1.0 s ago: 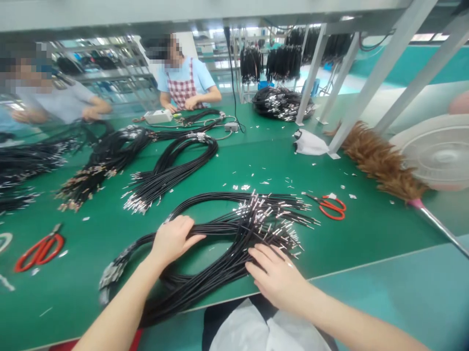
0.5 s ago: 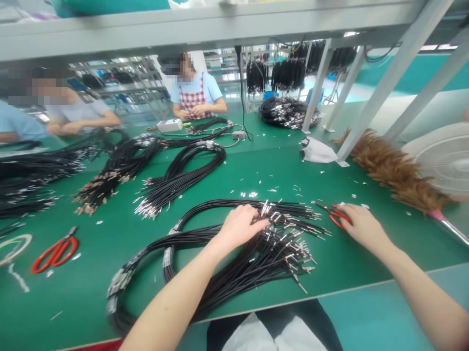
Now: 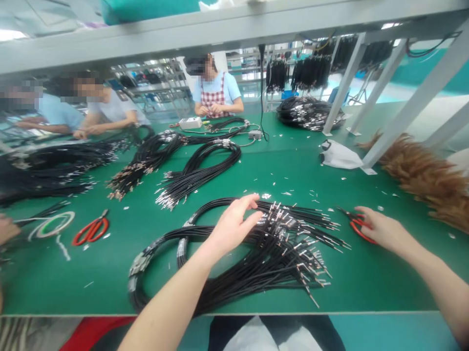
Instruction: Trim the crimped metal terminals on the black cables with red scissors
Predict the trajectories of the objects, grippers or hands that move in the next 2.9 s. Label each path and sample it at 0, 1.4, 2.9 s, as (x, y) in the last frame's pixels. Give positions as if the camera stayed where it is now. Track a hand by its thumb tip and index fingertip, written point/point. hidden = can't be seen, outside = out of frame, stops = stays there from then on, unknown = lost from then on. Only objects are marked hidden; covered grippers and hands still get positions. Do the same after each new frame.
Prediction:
red-handled scissors: (358, 224) hidden (301, 194)
looped bundle of black cables with metal terminals: (226, 261) (230, 263) (217, 249)
left hand: (258, 215)/(261, 203) (242, 233)/(241, 234) (287, 197)/(283, 201)

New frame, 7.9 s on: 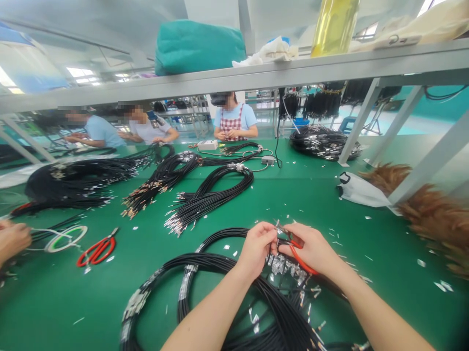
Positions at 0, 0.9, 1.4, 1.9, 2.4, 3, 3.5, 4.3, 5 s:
red-handled scissors: (296, 251) (309, 250) (307, 248) (307, 250) (296, 259) (295, 259) (295, 252) (306, 267) (331, 242)
looped bundle of black cables with metal terminals: (224, 301) (226, 303) (225, 304) (225, 304) (223, 304) (226, 309) (227, 310) (228, 312) (232, 334)
left hand: (278, 231)/(274, 233) (289, 242)/(283, 242) (291, 243)/(288, 248) (289, 242)/(286, 244) (281, 234)/(277, 235) (280, 233)/(279, 237) (274, 233)/(271, 239) (267, 244)/(262, 241) (253, 216)/(239, 197)
right hand: (282, 248)/(281, 234) (287, 235)/(292, 228) (288, 234)/(292, 227) (288, 235)/(293, 231) (276, 251)/(279, 239) (277, 245)/(284, 241) (277, 246)/(281, 238) (294, 247)/(286, 272) (320, 243)/(319, 225)

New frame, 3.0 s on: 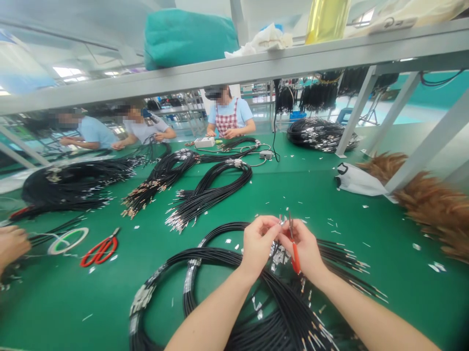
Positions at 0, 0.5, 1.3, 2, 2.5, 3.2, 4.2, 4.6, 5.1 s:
red-handled scissors: (295, 248) (294, 242) (305, 255) (329, 230) (331, 234) (338, 221) (323, 221) (328, 234) (323, 226)
looped bundle of black cables with metal terminals: (229, 297) (230, 299) (231, 300) (236, 320) (239, 319) (230, 303) stops
left hand: (279, 224)/(278, 227) (273, 224)/(271, 230) (267, 235)/(262, 233) (252, 208)/(238, 191) (297, 303)/(300, 283) (286, 235)/(282, 236) (284, 248)/(282, 240) (290, 238)/(294, 234) (297, 240)/(292, 241)
right hand: (277, 236)/(283, 231) (277, 236)/(281, 229) (293, 236)/(286, 261) (318, 232)/(317, 214) (321, 232)/(325, 220) (328, 216)/(333, 203) (311, 216)/(310, 203) (311, 226)/(311, 211) (308, 222)/(306, 209)

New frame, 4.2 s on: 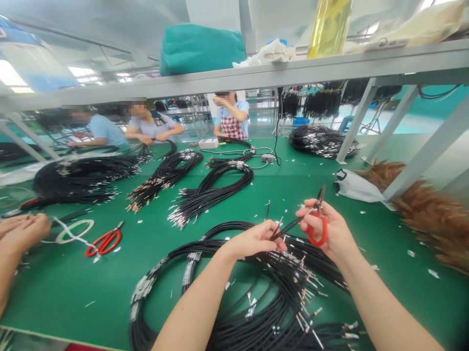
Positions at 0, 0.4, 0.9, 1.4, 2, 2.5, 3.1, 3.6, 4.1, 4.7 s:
red-handled scissors: (317, 221) (321, 232) (317, 226) (312, 233) (303, 238) (300, 242) (298, 245) (301, 243) (313, 241) (303, 242)
left hand: (279, 245)/(279, 238) (286, 236)/(290, 233) (292, 238)/(288, 239) (293, 237)/(291, 245) (291, 232)/(287, 239) (278, 221)/(275, 226) (278, 222)/(272, 228) (274, 220)/(269, 224) (290, 233)/(286, 238) (292, 235)/(283, 238)
right hand: (306, 215)/(306, 204) (305, 225)/(306, 211) (303, 221)/(303, 210) (296, 227)/(298, 217) (289, 229)/(293, 220) (285, 233)/(288, 224) (283, 240)/(286, 225) (284, 235)/(287, 224) (291, 227)/(296, 223) (289, 231)/(294, 225)

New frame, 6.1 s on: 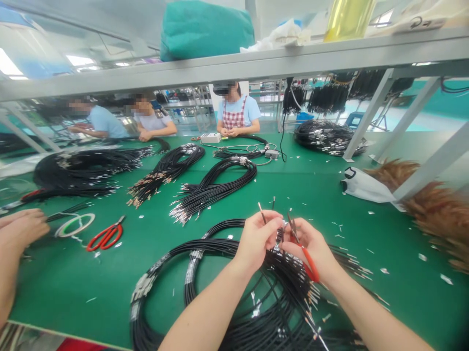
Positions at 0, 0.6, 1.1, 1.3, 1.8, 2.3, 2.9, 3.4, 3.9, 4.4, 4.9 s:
red-handled scissors: (303, 252) (314, 253) (312, 258) (326, 248) (323, 237) (322, 230) (311, 238) (304, 247) (317, 246) (320, 246) (311, 248)
left hand: (282, 218)/(279, 220) (276, 214)/(276, 221) (278, 217)/(278, 222) (283, 220)/(288, 225) (309, 246)/(301, 243) (299, 235)/(293, 238) (295, 231)/(293, 237) (286, 223)/(283, 230) (284, 223)/(280, 227) (300, 239)/(299, 247) (300, 237)/(291, 240)
right hand: (281, 249)/(287, 232) (290, 238)/(288, 241) (290, 240)/(290, 255) (302, 232)/(306, 232) (308, 229)/(311, 219) (306, 226)/(307, 213) (299, 230)/(303, 224) (290, 240)/(292, 228) (293, 231)/(296, 224) (298, 231)/(301, 228) (297, 232)/(300, 229)

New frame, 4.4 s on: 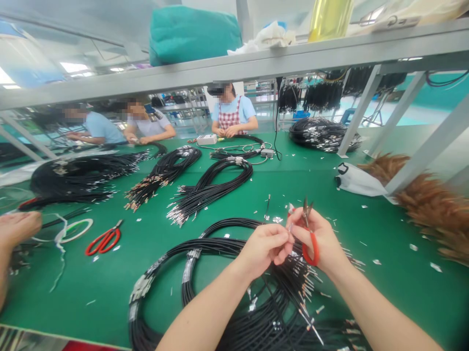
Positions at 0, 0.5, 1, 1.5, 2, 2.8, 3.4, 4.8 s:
red-handled scissors: (310, 239) (301, 241) (295, 246) (294, 244) (299, 253) (303, 254) (333, 232) (327, 251)
looped bundle of black cables with metal terminals: (227, 291) (227, 292) (227, 289) (227, 290) (228, 292) (229, 294) (230, 300) (245, 312)
left hand: (290, 233)/(290, 241) (291, 232)/(282, 235) (278, 222)/(274, 225) (271, 216)/(272, 222) (265, 213)/(266, 221) (266, 215)/(267, 222) (288, 244)/(289, 236) (258, 212)/(256, 216)
right hand: (288, 226)/(292, 223) (288, 227)/(290, 224) (274, 240)/(277, 227) (275, 234)/(282, 226) (278, 244)/(284, 256) (282, 242)/(283, 255) (319, 231)/(321, 221) (315, 247)/(314, 235)

